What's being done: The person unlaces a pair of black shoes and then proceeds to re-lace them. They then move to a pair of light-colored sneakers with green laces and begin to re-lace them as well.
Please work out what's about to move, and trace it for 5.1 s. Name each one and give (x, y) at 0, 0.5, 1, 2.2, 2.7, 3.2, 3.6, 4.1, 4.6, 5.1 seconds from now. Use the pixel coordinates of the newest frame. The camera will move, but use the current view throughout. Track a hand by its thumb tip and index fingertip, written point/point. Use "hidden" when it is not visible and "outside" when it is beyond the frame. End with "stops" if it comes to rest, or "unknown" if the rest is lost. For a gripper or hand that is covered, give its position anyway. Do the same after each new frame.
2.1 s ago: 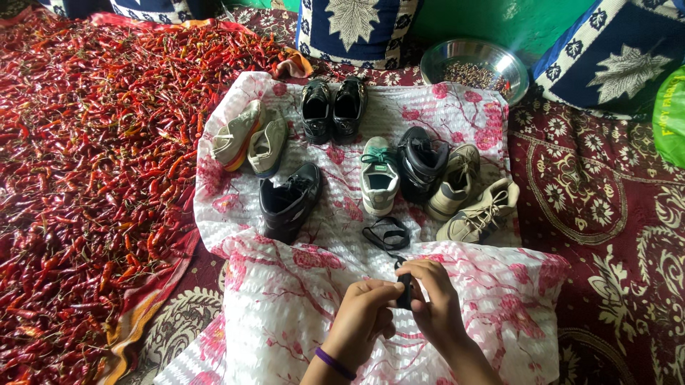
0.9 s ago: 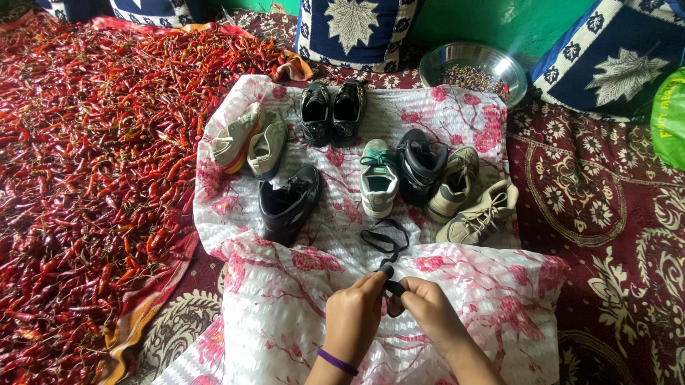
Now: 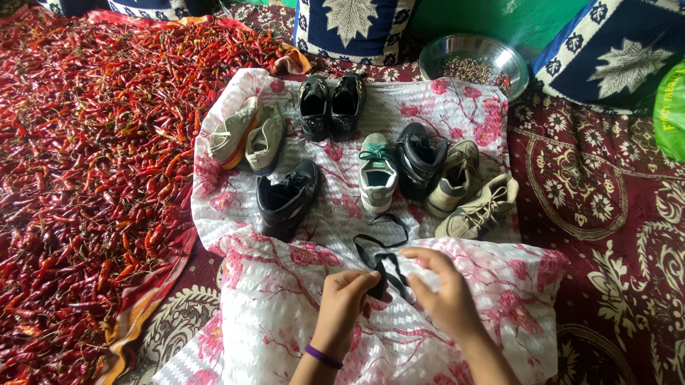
black shoelace: (381, 274) (394, 285) (389, 272) (382, 290) (375, 276) (376, 285) (387, 283) (372, 263) (356, 257) (384, 280)
left hand: (374, 276)/(380, 289) (386, 280)/(383, 299) (376, 292)/(394, 264) (370, 274)/(371, 296) (360, 269)/(368, 288) (370, 276)/(379, 293) (378, 274)/(387, 297) (350, 268)/(357, 289) (339, 260)/(349, 285) (374, 272)/(383, 289)
right hand: (410, 278)/(404, 253) (399, 289)/(391, 262) (407, 291)/(389, 306) (382, 299)/(391, 271) (391, 285)/(398, 258) (389, 287)/(379, 277) (406, 281)/(404, 285) (411, 236)/(413, 244) (397, 212)/(385, 196) (384, 276)/(375, 267)

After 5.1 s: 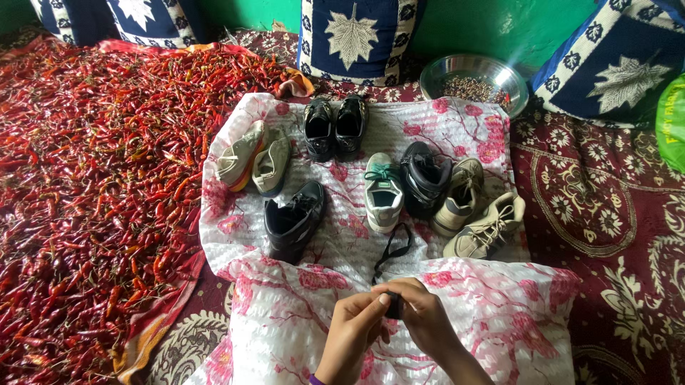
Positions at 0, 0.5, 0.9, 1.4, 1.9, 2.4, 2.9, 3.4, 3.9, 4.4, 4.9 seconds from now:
black shoelace: (393, 304) (393, 292) (400, 304) (388, 303) (382, 292) (381, 302) (383, 300) (384, 297) (390, 312) (389, 292) (393, 300)
left hand: (382, 296)/(392, 314) (385, 315)/(397, 285) (400, 316)/(396, 307) (380, 300)/(385, 315) (367, 292)/(364, 317) (370, 292)/(373, 318) (356, 289)/(360, 313) (366, 294)/(371, 317) (381, 298)/(391, 320) (379, 310)/(396, 291) (390, 312)/(387, 298)
right hand: (392, 299)/(383, 290) (409, 312)/(401, 333) (433, 307)/(429, 338) (417, 309)/(415, 302) (392, 317)/(392, 288) (392, 313)/(390, 305) (427, 313)/(419, 307) (423, 276)/(423, 254) (405, 311)/(387, 291) (398, 315)/(383, 318) (421, 304)/(414, 326)

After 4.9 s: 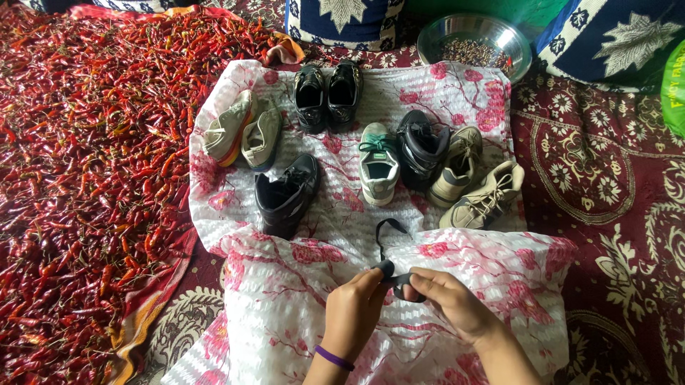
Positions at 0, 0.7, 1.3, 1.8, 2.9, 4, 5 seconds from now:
black shoelace: (389, 273) (383, 278) (382, 275) (351, 273) (381, 274) (387, 271) (388, 274)
left hand: (386, 285)/(383, 271) (375, 273)/(383, 292) (364, 267)/(380, 285) (331, 268)/(337, 287) (367, 269)/(374, 283) (380, 286)/(388, 263) (380, 280)/(374, 290)
right hand: (417, 277)/(410, 298) (401, 282)/(393, 269) (396, 292)/(386, 296) (454, 240)/(444, 244) (395, 279)/(384, 278) (400, 295)/(391, 295) (464, 226)/(455, 220)

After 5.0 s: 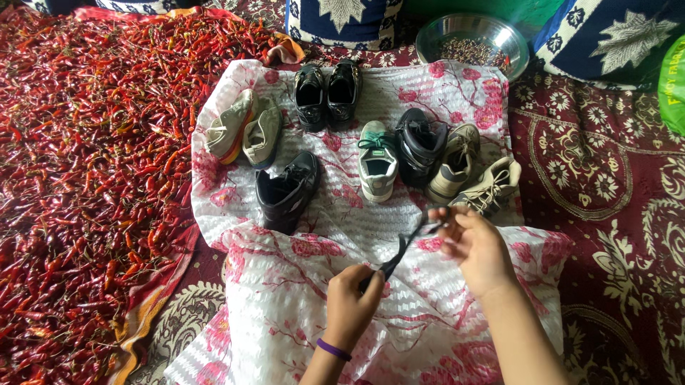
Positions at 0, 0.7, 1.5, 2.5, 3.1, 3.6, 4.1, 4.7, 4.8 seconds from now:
black shoelace: (387, 267) (382, 280) (381, 265) (379, 266) (375, 277) (380, 286) (386, 285) (392, 274) (392, 275)
left hand: (379, 274)/(374, 284) (371, 267)/(381, 284) (365, 275)/(384, 255) (372, 268)/(371, 281) (367, 268)/(372, 286) (378, 276)/(377, 295) (375, 284)/(384, 294) (385, 287)/(395, 268) (385, 287)/(394, 267)
right hand: (462, 220)/(454, 215) (386, 278)/(379, 267) (397, 290)/(382, 296) (450, 232)/(432, 232) (385, 285)/(380, 267) (388, 289)/(388, 282) (396, 288)/(390, 303) (412, 289)/(399, 301) (414, 287)/(401, 300)

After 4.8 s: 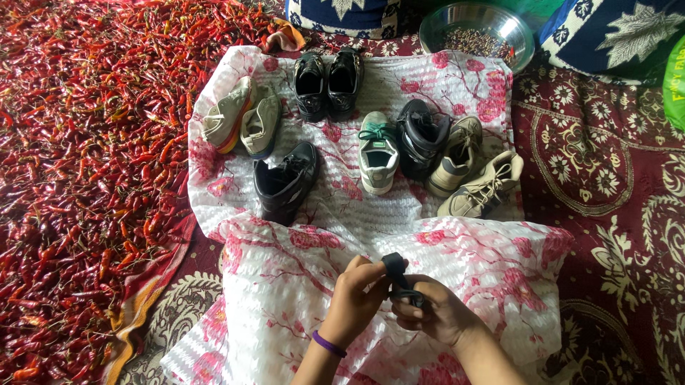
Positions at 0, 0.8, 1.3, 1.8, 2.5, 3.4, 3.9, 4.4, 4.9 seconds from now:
black shoelace: (395, 271) (380, 260) (377, 264) (388, 272) (382, 279) (393, 287) (413, 300) (379, 255) (371, 254)
left hand: (388, 283)/(397, 263) (378, 274)/(376, 262) (377, 275)/(373, 269) (384, 279)/(389, 280) (377, 294)/(380, 280) (396, 299)/(393, 294) (407, 315)/(410, 308) (373, 262)/(386, 251) (364, 257)/(374, 247)
right hand: (417, 283)/(403, 296) (405, 278)/(401, 282) (457, 240)/(443, 246) (401, 277)/(400, 263) (410, 288)/(400, 281) (401, 288)/(407, 279) (416, 284)/(415, 304) (411, 290)/(413, 309) (409, 288)/(393, 284)

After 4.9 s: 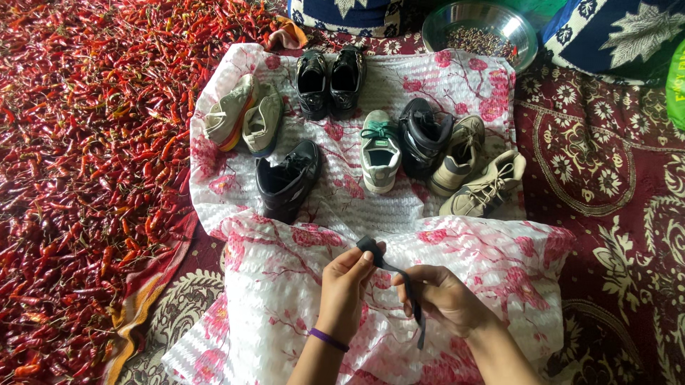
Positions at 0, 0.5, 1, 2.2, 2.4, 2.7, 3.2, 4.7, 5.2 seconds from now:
black shoelace: (372, 251) (375, 254) (394, 263) (401, 284) (398, 284) (397, 285) (401, 276) (409, 287) (411, 276)
left hand: (366, 254)/(376, 245) (372, 257)/(380, 248) (385, 282)/(389, 267) (396, 287)/(400, 295) (393, 287)/(398, 291) (392, 287)/(398, 293) (393, 291)/(395, 294) (406, 305)/(407, 291) (408, 292)/(414, 277)
right hand: (410, 286)/(395, 282) (391, 273)/(384, 271) (411, 278)/(398, 278) (413, 278)/(415, 246) (406, 289)/(407, 245) (399, 293)/(400, 251) (402, 288)/(403, 261) (417, 270)/(417, 273) (412, 278)/(405, 282)

